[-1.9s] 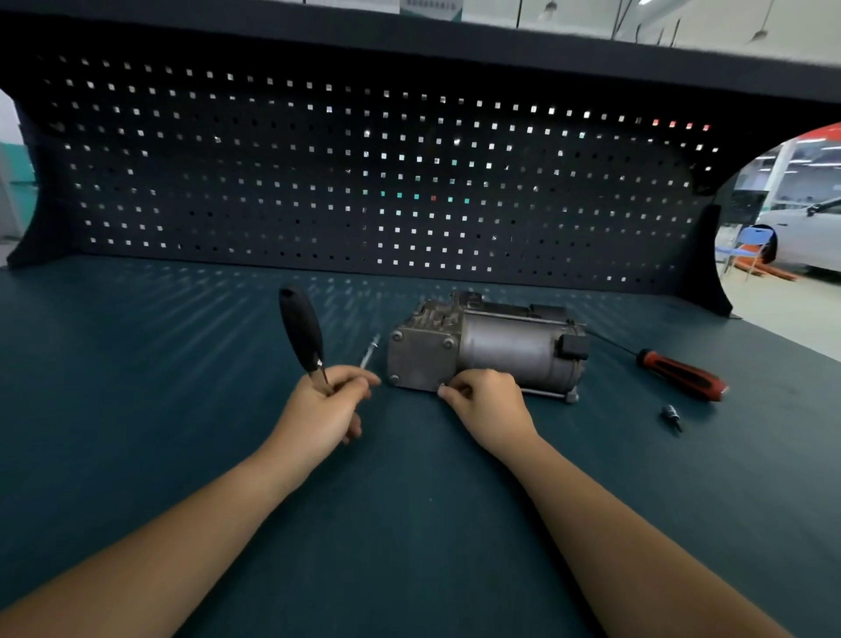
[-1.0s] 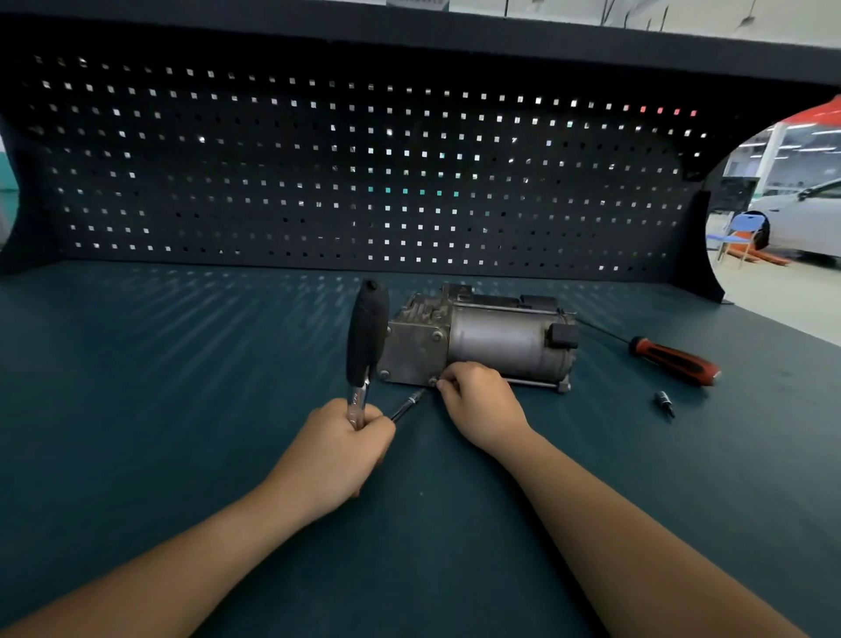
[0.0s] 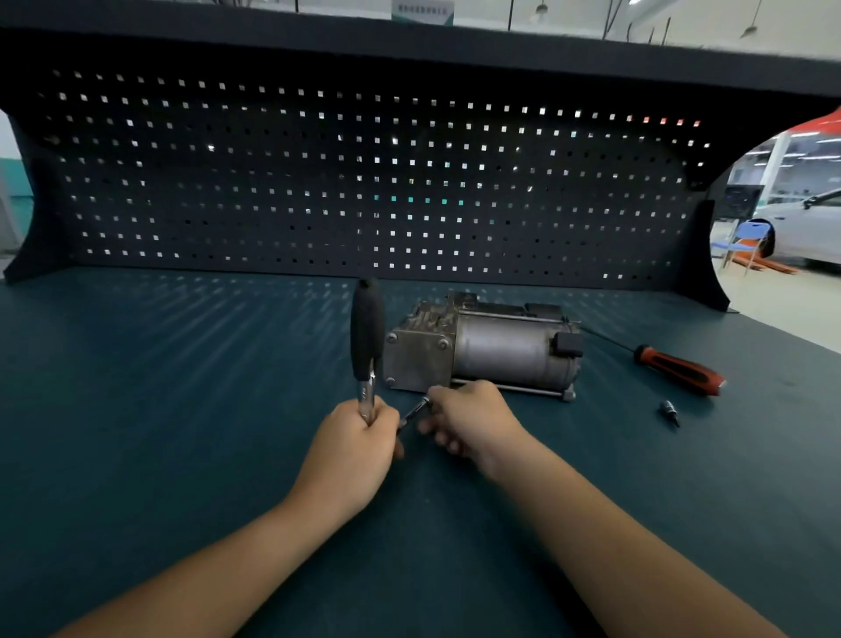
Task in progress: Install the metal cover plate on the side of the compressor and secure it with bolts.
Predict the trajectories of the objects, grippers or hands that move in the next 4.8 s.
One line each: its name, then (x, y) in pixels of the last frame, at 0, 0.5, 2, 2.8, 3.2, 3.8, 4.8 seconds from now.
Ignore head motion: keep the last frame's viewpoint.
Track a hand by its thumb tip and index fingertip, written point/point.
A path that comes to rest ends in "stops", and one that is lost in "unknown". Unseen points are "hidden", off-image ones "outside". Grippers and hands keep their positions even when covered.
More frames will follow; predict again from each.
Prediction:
black-handled ratchet wrench with extension: (365, 380) (487, 474) (342, 363) (357, 365) (487, 478) (452, 409) (487, 447)
left hand: (383, 404)/(391, 447) (477, 474)/(435, 441) (427, 404)/(433, 436) (420, 418)/(426, 441) (425, 440)/(432, 383) (431, 433)/(435, 402) (443, 437)/(441, 405)
right hand: (431, 391)/(428, 413) (413, 400)/(429, 423) (412, 392)/(420, 415) (411, 397)/(422, 414) (399, 401)/(421, 429) (413, 417)/(420, 428) (410, 400)/(423, 415)

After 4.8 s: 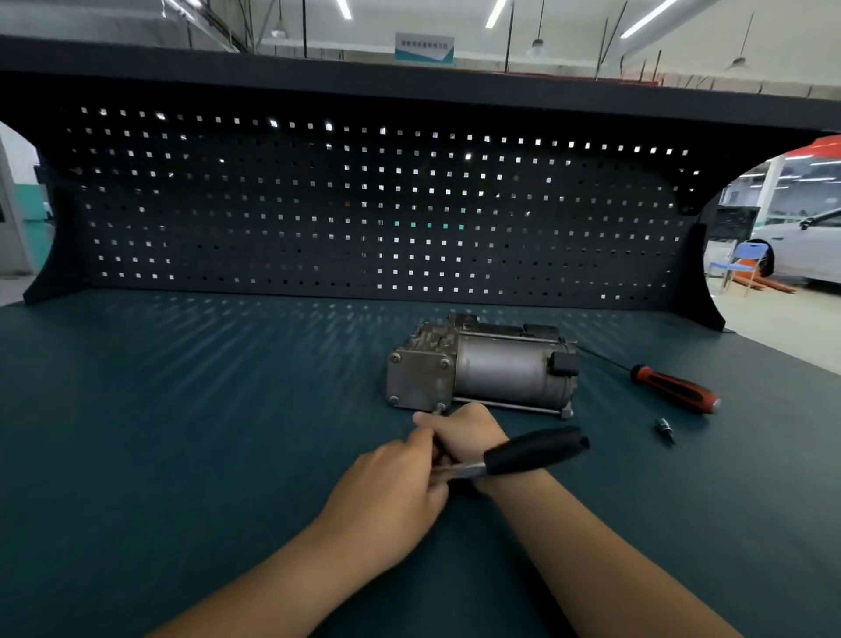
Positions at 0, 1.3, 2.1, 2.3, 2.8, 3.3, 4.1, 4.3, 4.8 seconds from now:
black-handled ratchet wrench with extension: (488, 463) (344, 390) (362, 395) (321, 410) (463, 432) (390, 384) (345, 393) (392, 380) (324, 404)
left hand: (445, 452)/(444, 422) (418, 415)/(432, 439) (424, 411)/(443, 442) (400, 396)/(436, 428) (445, 430)/(435, 443) (436, 417)/(446, 454) (416, 403)/(431, 425) (419, 406)/(428, 418) (405, 406)/(424, 417)
right hand: (413, 417)/(426, 431) (424, 409)/(428, 432) (422, 404)/(424, 424) (420, 399)/(420, 415) (417, 415)/(424, 424) (414, 402)/(418, 435) (417, 410)/(416, 435) (420, 416)/(426, 445) (427, 417)/(421, 439)

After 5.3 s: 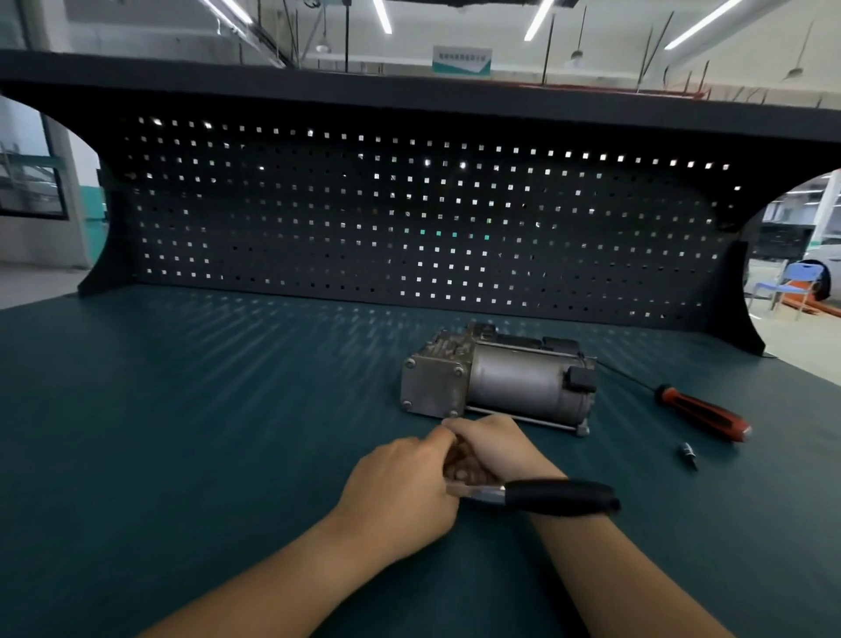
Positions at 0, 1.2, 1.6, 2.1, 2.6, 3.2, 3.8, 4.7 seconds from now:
black-handled ratchet wrench with extension: (506, 495) (414, 411) (349, 397) (488, 474) (443, 432) (361, 366) (473, 479) (411, 396)
left hand: (453, 458)/(457, 431) (444, 435)/(449, 468) (428, 424)/(443, 449) (462, 456)/(460, 450) (451, 466)/(460, 441) (424, 407)/(431, 417) (426, 449)/(449, 414) (442, 443)/(445, 414)
right hand: (436, 426)/(442, 444) (421, 427)/(436, 457) (430, 421)/(434, 443) (424, 434)/(422, 445) (433, 433)/(432, 446) (430, 411)/(423, 442) (426, 427)/(417, 439) (433, 427)/(429, 438)

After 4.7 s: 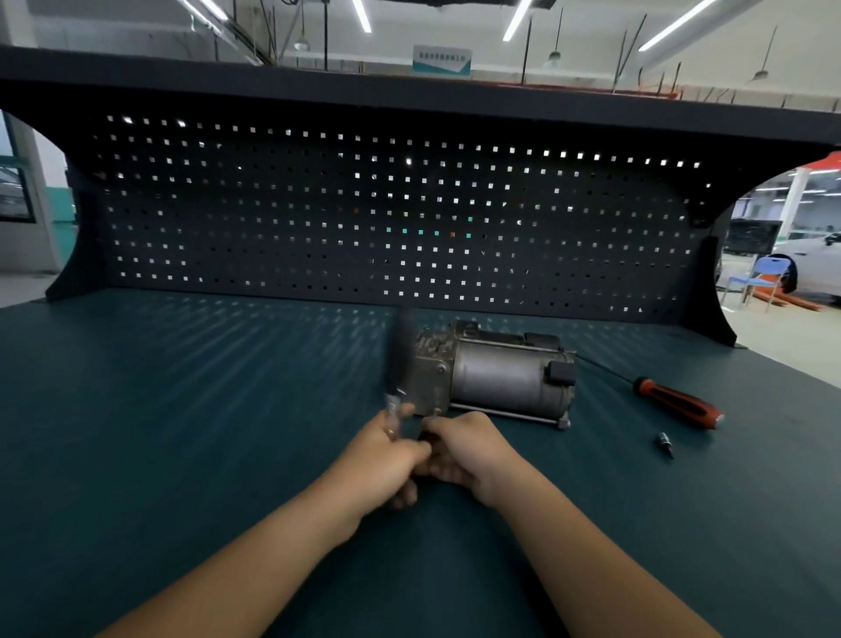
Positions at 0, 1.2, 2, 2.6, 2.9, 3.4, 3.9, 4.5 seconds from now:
black-handled ratchet wrench with extension: (394, 395) (467, 485) (461, 491) (403, 417) (447, 443) (335, 388) (317, 406) (311, 421)
left hand: (425, 441)/(428, 412) (415, 467)/(427, 457) (413, 467)/(431, 436) (411, 463)/(439, 440) (398, 465)/(422, 467) (408, 453)/(428, 421) (410, 445)/(430, 422) (412, 461)/(427, 450)
right hand: (417, 425)/(412, 436) (441, 408)/(436, 437) (455, 401)/(452, 433) (455, 399)/(449, 432) (457, 417)/(462, 433) (455, 398)/(449, 433) (455, 399)/(449, 431) (411, 415)/(410, 451)

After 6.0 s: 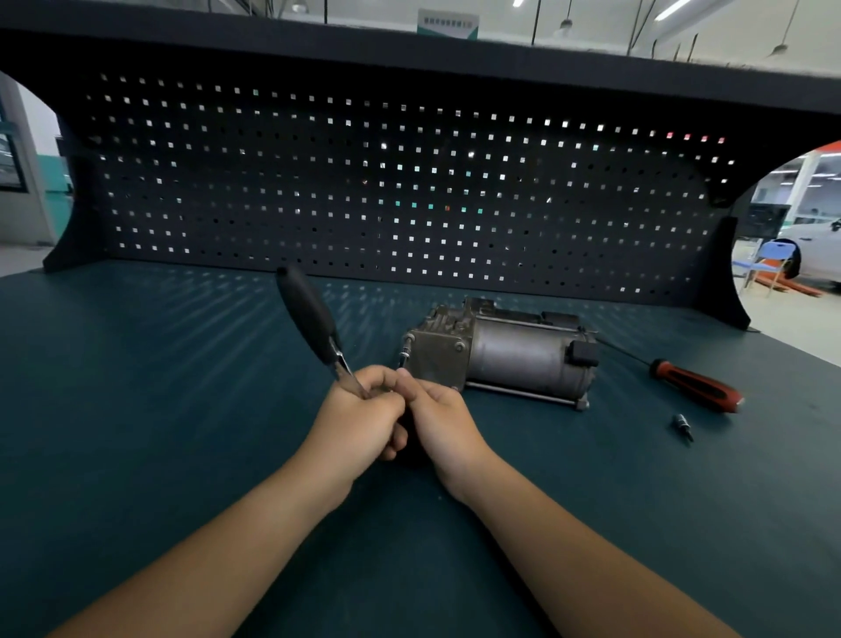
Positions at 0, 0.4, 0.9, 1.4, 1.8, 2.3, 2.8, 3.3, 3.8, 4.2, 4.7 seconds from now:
black-handled ratchet wrench with extension: (335, 360) (264, 370) (282, 351) (275, 419) (270, 411) (276, 381) (264, 355) (235, 353) (199, 333) (292, 308) (294, 295)
gray metal compressor: (498, 353) (498, 353) (498, 353) (498, 353) (498, 353) (500, 350) (491, 351) (443, 352) (421, 360) (402, 363) (330, 358)
left hand: (393, 401)/(415, 398) (373, 368)/(382, 360) (374, 392)/(400, 368) (344, 372)/(394, 381) (387, 389)/(403, 385) (388, 387)/(406, 379) (373, 352)/(393, 343) (346, 332)/(363, 323) (324, 334)/(339, 320) (340, 293)/(381, 330) (327, 305)/(339, 376)
right hand: (390, 371)/(374, 403) (393, 364)/(370, 389) (400, 355)/(375, 381) (391, 347)/(382, 358) (388, 353)/(375, 368) (562, 329)/(586, 305) (560, 357)/(567, 356) (423, 398)/(462, 346) (499, 368)/(522, 341) (479, 381)/(466, 381) (360, 437)/(346, 395)

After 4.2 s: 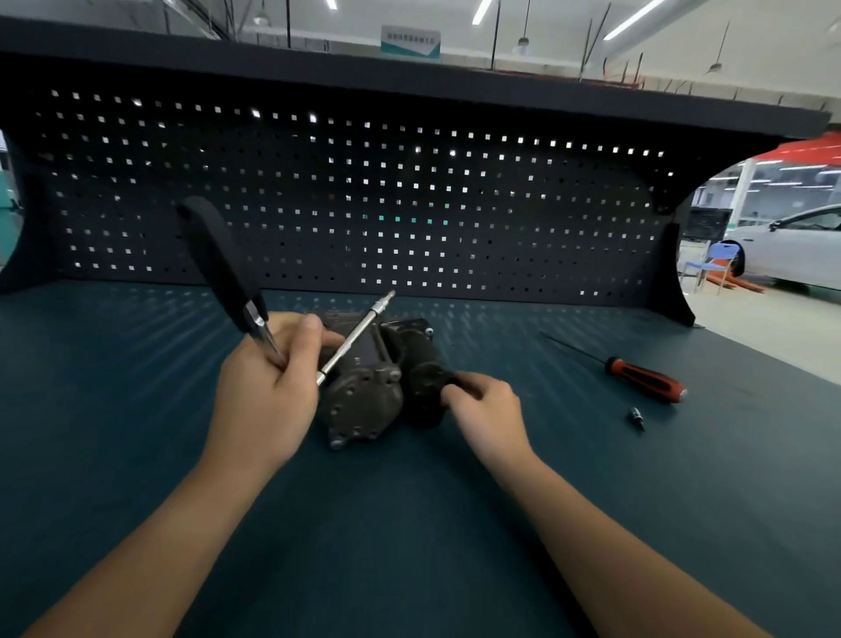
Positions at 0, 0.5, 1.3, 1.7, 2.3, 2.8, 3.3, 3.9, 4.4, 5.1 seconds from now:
black-handled ratchet wrench with extension: (258, 325) (259, 312) (247, 319) (225, 316) (242, 344) (296, 388) (239, 343) (243, 353) (220, 351) (209, 349)
gray metal compressor: (371, 372) (299, 371) stops
left hand: (305, 309)/(345, 343) (292, 321)/(307, 388) (277, 329)/(298, 393) (263, 320)/(302, 382) (277, 342)/(296, 408) (303, 372)/(294, 412) (279, 335)/(304, 371) (239, 275)/(243, 279) (211, 268)/(216, 288) (223, 305)/(213, 291)
right hand: (444, 386)/(432, 387) (330, 447)/(315, 407) (330, 449)/(328, 411) (330, 451)/(326, 415) (335, 411)/(323, 415) (385, 366)/(368, 327) (368, 343)/(375, 322) (353, 345)/(376, 322) (352, 340)/(372, 322) (359, 341)/(377, 322)

